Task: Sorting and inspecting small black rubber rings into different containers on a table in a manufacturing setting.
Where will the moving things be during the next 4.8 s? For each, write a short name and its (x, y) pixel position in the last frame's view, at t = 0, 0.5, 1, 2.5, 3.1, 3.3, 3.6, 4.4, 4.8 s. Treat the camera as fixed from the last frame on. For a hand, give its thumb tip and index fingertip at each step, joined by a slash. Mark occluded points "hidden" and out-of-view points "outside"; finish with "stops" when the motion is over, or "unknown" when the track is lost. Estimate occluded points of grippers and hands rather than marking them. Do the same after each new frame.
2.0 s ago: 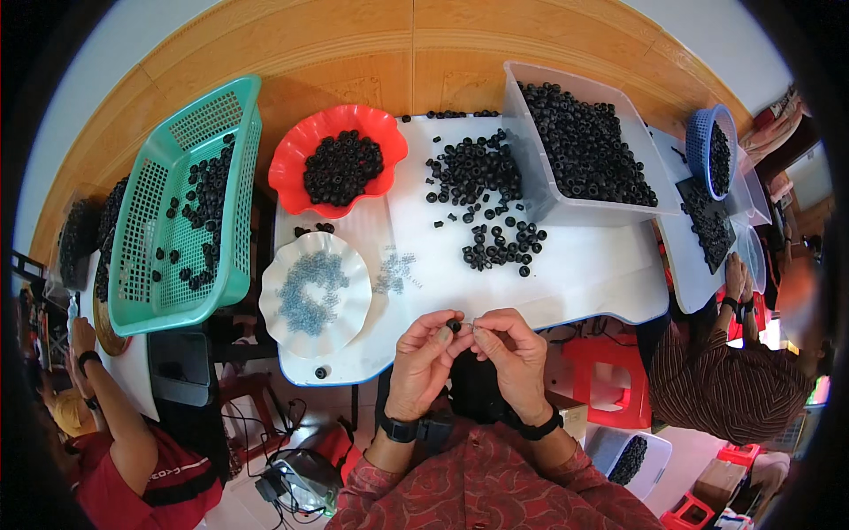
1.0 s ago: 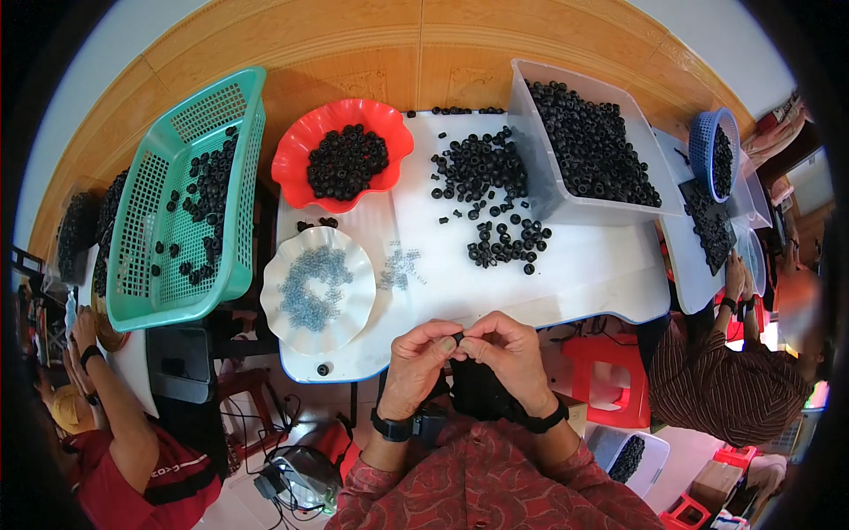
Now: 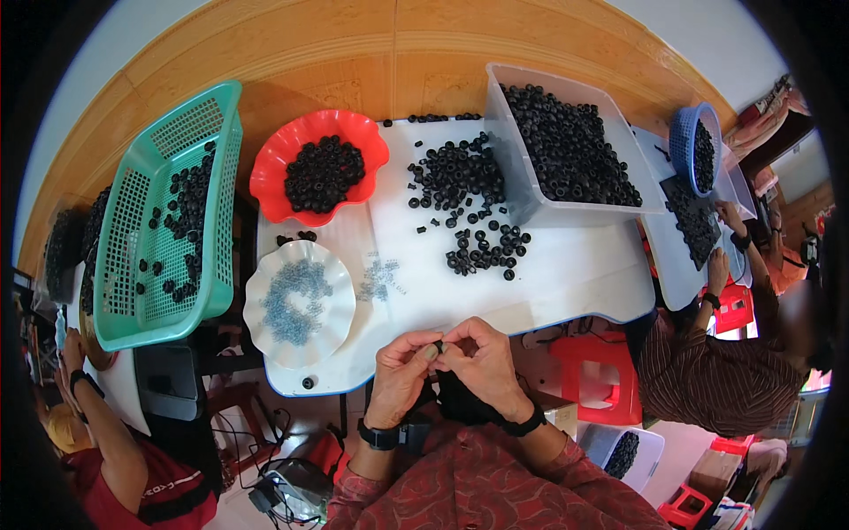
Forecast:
black ring-shaped cap: (438, 346) (422, 337) (423, 338) (429, 340) (431, 339) stops
small black cylindrical plug: hidden hidden (474, 274) (441, 336) stops
left hand: (430, 347)/(437, 333) (413, 340)/(423, 323) (413, 341)/(422, 325) (417, 343)/(428, 324) (420, 344)/(430, 324) stops
right hand: (445, 344)/(448, 342) (480, 275)/(480, 268) (477, 280)/(479, 266) (448, 341)/(446, 332) (445, 342)/(445, 334) (445, 342)/(445, 333) (444, 344)/(445, 335) (448, 343)/(446, 333) (450, 340)/(447, 326)

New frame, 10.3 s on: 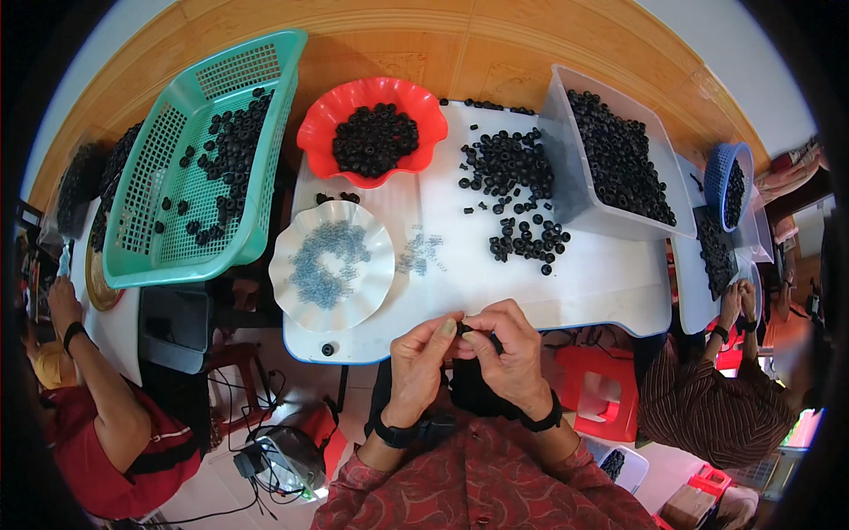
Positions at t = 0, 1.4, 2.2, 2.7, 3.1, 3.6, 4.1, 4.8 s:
small metal spring: hidden hidden hidden hidden hidden hidden (440, 290) (513, 296)
left hand: (452, 327)/(461, 314) (449, 335)/(456, 320) (374, 142)/(391, 148) (437, 271)/(443, 258) (435, 272)/(436, 266) (433, 274)/(432, 267) (435, 289)/(436, 283) (497, 270)/(503, 253)
right hand: (475, 331)/(475, 322) (435, 341)/(453, 314) (472, 334)/(476, 317) (464, 332)/(468, 317) (461, 332)/(463, 319) (461, 333)/(462, 322) (470, 315)/(468, 301) (518, 299)/(515, 296)

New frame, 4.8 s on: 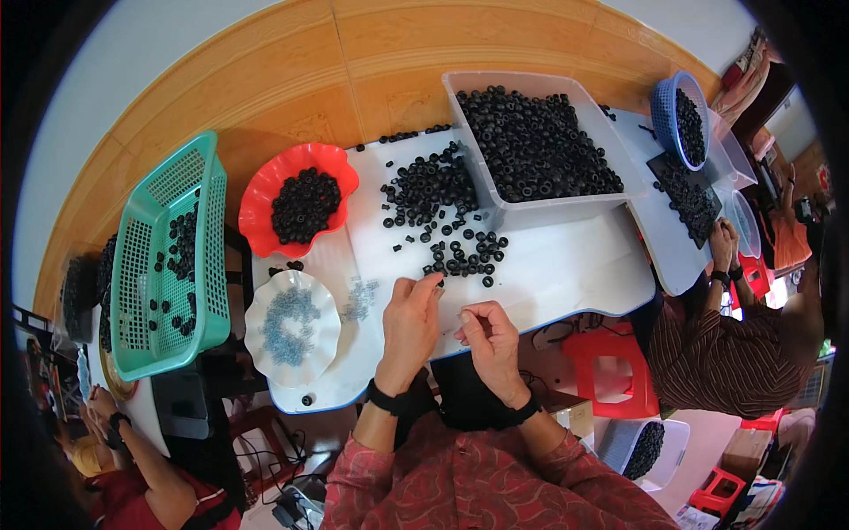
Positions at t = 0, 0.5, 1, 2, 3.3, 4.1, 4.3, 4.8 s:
black ring-shaped cap: hidden hidden hidden (434, 271) (423, 332) (425, 342) (424, 347) (427, 351)
small metal spring: (460, 315) (464, 312) (461, 313) (460, 312) (451, 328) (430, 340) hidden hidden
left hand: (437, 296)/(439, 278) (433, 275)/(430, 264) (442, 273)/(437, 258) (441, 276)/(430, 267) (407, 327)/(424, 320) (414, 340)/(426, 329) (414, 347)/(425, 337) (418, 351)/(430, 342)
right hand: (465, 317)/(463, 314) (470, 314)/(469, 312) (468, 315)/(468, 312) (466, 315)/(468, 313) (461, 325)/(462, 319) (438, 347)/(438, 341) (436, 351)/(436, 348) (436, 354)/(435, 348)

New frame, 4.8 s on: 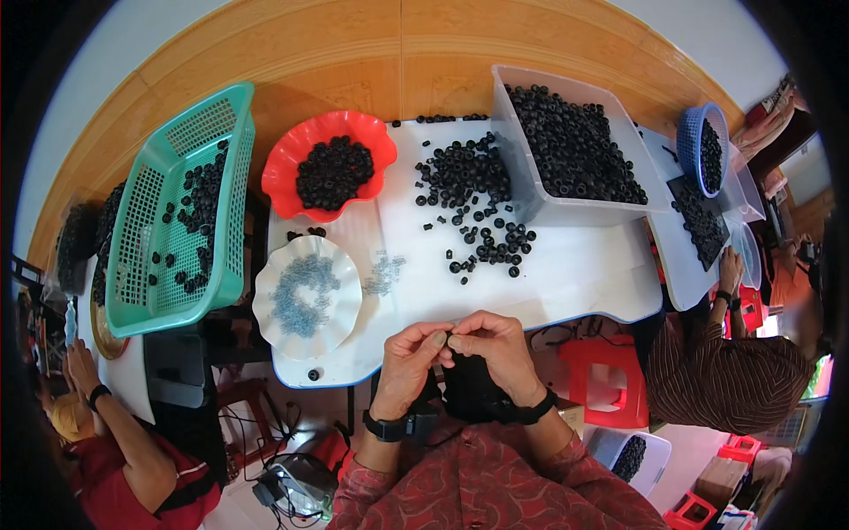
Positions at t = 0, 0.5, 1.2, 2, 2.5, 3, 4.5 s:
black ring-shaped cap: (447, 335) (440, 328) (435, 325) (435, 325) stops
small black cylindrical plug: (464, 280) (464, 280) (453, 306) (447, 317) (435, 324) stops
left hand: (439, 334)/(450, 326) (431, 325)/(443, 316) (423, 321)/(437, 313) (424, 322)/(437, 312) (411, 322)/(427, 312) stops
right hand: (457, 338)/(456, 333) (471, 294)/(472, 285) (459, 313)/(452, 299) (453, 321)/(449, 311) (442, 327)/(440, 319) stops

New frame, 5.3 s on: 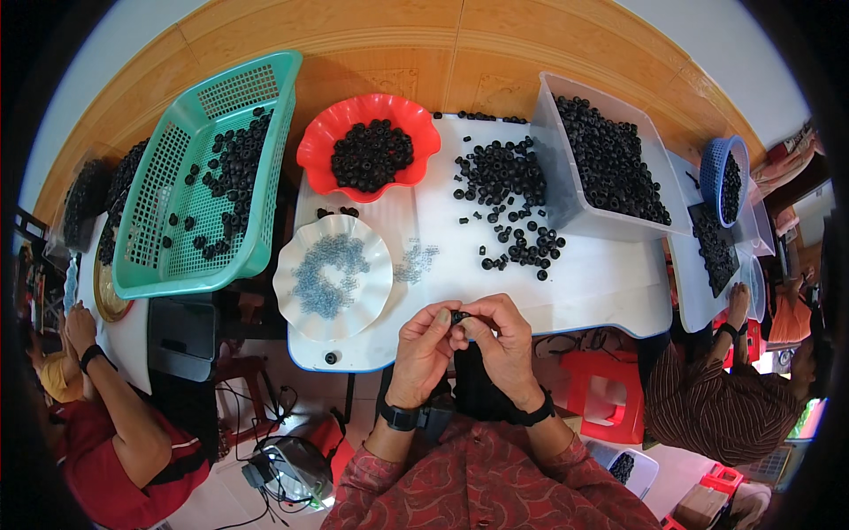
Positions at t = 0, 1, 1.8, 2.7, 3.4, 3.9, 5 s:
black ring-shaped cap: (455, 317) (458, 315) (460, 317) (470, 321) hidden hidden (456, 341)
left hand: (443, 313)/(458, 304) (444, 311)/(461, 303) (450, 315)/(460, 304) (460, 318)/(469, 309) (475, 327)/(475, 313) (464, 326)/(470, 312) (445, 344)/(457, 325)
right hand: (470, 319)/(468, 312) (471, 318)/(469, 311) (473, 322)/(472, 312) (483, 323)/(479, 313) (484, 332)/(480, 320) (485, 329)/(485, 316) (428, 355)/(448, 319)

